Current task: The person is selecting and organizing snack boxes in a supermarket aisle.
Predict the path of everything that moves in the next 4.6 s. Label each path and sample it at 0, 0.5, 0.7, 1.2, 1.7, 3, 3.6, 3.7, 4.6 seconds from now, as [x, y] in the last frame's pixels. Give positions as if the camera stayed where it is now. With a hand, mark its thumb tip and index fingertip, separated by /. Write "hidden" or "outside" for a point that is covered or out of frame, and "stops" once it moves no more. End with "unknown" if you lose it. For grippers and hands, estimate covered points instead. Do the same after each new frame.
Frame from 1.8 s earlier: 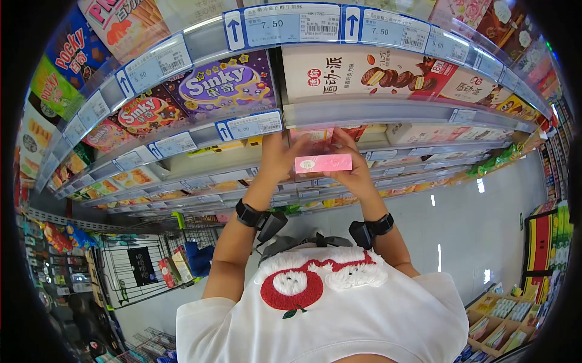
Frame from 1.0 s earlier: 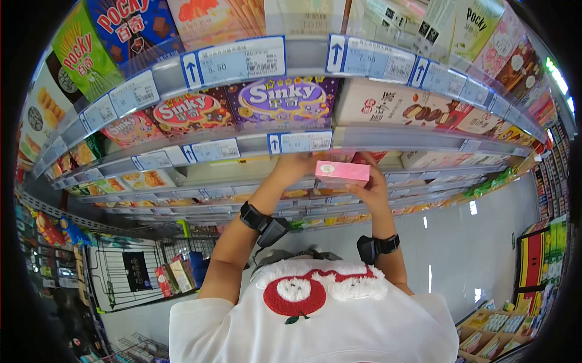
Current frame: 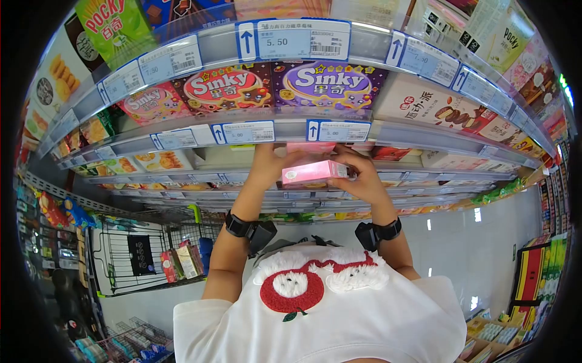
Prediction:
pink Pejoy biscuit box: [314, 172] [283, 171] [288, 175] [358, 167] [377, 221] [372, 167] [371, 145] [370, 144] [362, 145]
pink Pejoy biscuit box: [309, 148] [276, 150] [279, 151] stops
left hand: [300, 153]/[295, 135] [267, 149]/[260, 134] [267, 150]/[255, 130] [310, 208]/[313, 201] [341, 240]/[360, 221] [358, 160]/[356, 149] [364, 150]/[356, 136] [364, 148]/[357, 136] [351, 132]/[348, 120]
right hand: [330, 182]/[333, 167] [300, 182]/[296, 164] [304, 186]/[302, 166] [365, 181]/[361, 147] [408, 227]/[380, 201] [385, 187]/[385, 156] [384, 153]/[394, 148] [383, 150]/[393, 148] [381, 146]/[382, 139]

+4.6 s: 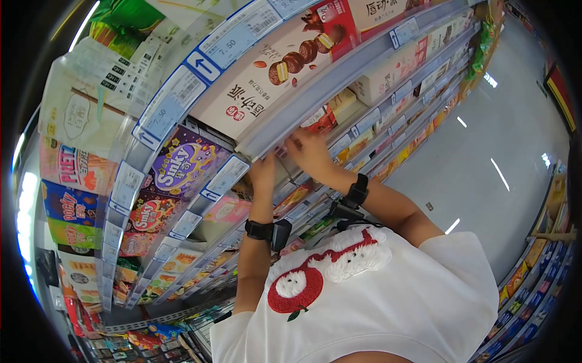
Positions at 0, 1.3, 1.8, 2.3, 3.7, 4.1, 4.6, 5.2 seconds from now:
pink Pejoy biscuit box: [227, 211] [226, 215] [229, 211] [237, 202] [258, 179] [262, 182] [272, 172] [273, 168]
left hand: [270, 145]/[260, 138] [216, 227]/[201, 222] [226, 220]/[204, 213] [238, 214]/[215, 207] [261, 187]/[239, 179] [265, 191]/[246, 180] [274, 188]/[260, 172] [274, 180]/[262, 166]
right hand: [289, 141]/[286, 133] [239, 202]/[233, 181] [233, 207]/[229, 188] [239, 197]/[232, 180] [262, 185]/[265, 153] [268, 183]/[274, 148] [280, 170]/[290, 137] [284, 169]/[292, 141]

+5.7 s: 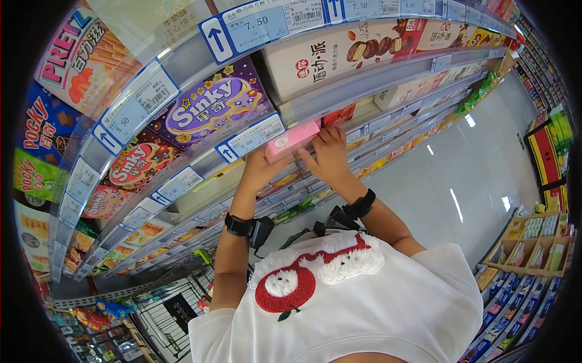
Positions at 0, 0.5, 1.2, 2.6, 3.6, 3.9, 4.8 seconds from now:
pink Pejoy biscuit box: [293, 142] [299, 147] [324, 140] [305, 136] stops
left hand: [290, 159]/[286, 142] [291, 159]/[282, 141] [306, 154]/[293, 137] [294, 186]/[282, 180] [252, 361]/[246, 356] [215, 349]/[211, 345] [212, 319]/[211, 307]
right hand: [300, 151]/[312, 138] [301, 156]/[310, 137] [328, 138]/[334, 120] [332, 159]/[329, 156] [230, 359]/[224, 359] [210, 323]/[210, 320] [215, 307]/[222, 304]

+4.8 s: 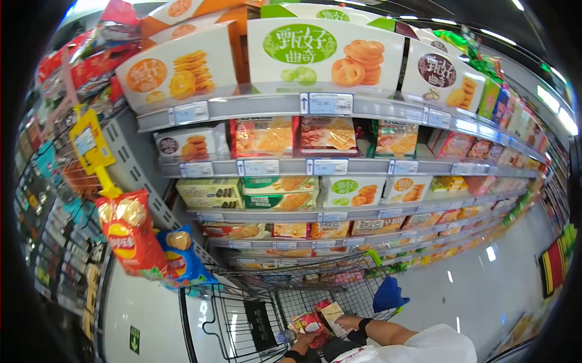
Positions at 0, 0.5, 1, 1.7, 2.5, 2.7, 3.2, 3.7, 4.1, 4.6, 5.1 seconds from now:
red Pejoy biscuit box: [311, 328] [309, 328] [338, 311] [484, 335] [506, 280] [508, 259] [506, 257] [518, 259] [529, 262] [530, 260] [526, 253]
left hand: [319, 337]/[310, 327] [314, 348]/[318, 335] [333, 327]/[335, 324] [469, 347]/[473, 334] [503, 283]/[503, 279] [506, 260]/[511, 259] [498, 249]/[507, 251] [510, 255]/[516, 255] [527, 266]/[522, 261] [528, 257]/[527, 258] [524, 246]/[525, 251]
right hand: [332, 323]/[334, 324] [314, 337]/[311, 334] [353, 320]/[353, 309] [483, 355]/[492, 334] [499, 309]/[512, 295] [502, 286]/[511, 274] [505, 274]/[513, 264] [516, 278]/[525, 263] [532, 275]/[534, 259] [537, 258]/[533, 255] [533, 247]/[530, 247]

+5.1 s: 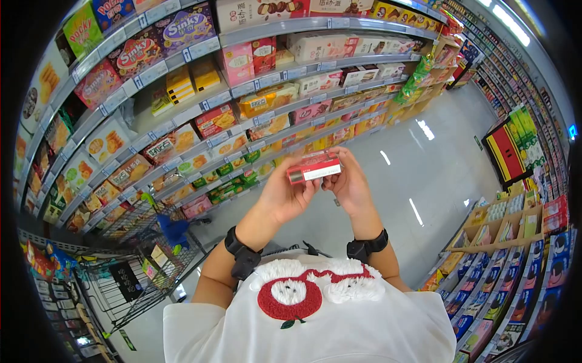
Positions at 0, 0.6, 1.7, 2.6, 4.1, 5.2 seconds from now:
red Pejoy biscuit box: [314, 168] [229, 148] [282, 45] [291, 44] [271, 41] [267, 43]
left hand: [294, 156]/[315, 162] [235, 147]/[258, 149] [258, 67]/[269, 77] [271, 69]/[270, 56] [265, 72]/[262, 56] [268, 78]/[262, 61]
right hand: [344, 153]/[332, 152] [285, 139]/[273, 139] [300, 67]/[294, 69] [289, 67]/[294, 53] [274, 63]/[279, 48] [275, 64]/[277, 54]

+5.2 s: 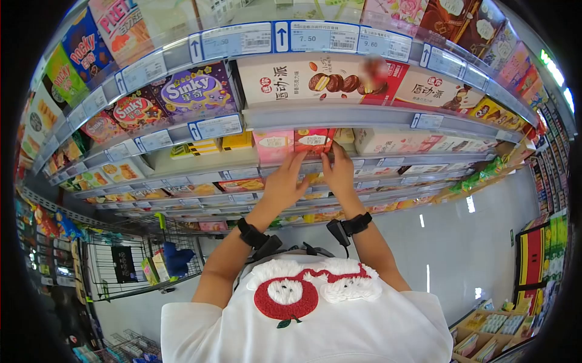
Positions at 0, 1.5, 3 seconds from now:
red Pejoy biscuit box: [314, 142] [263, 176] hidden
left hand: [306, 180]/[304, 153] [178, 298]/[168, 285] [157, 269]/[160, 272]
right hand: [324, 154]/[331, 139] [203, 308]/[201, 299] [157, 264]/[164, 266]

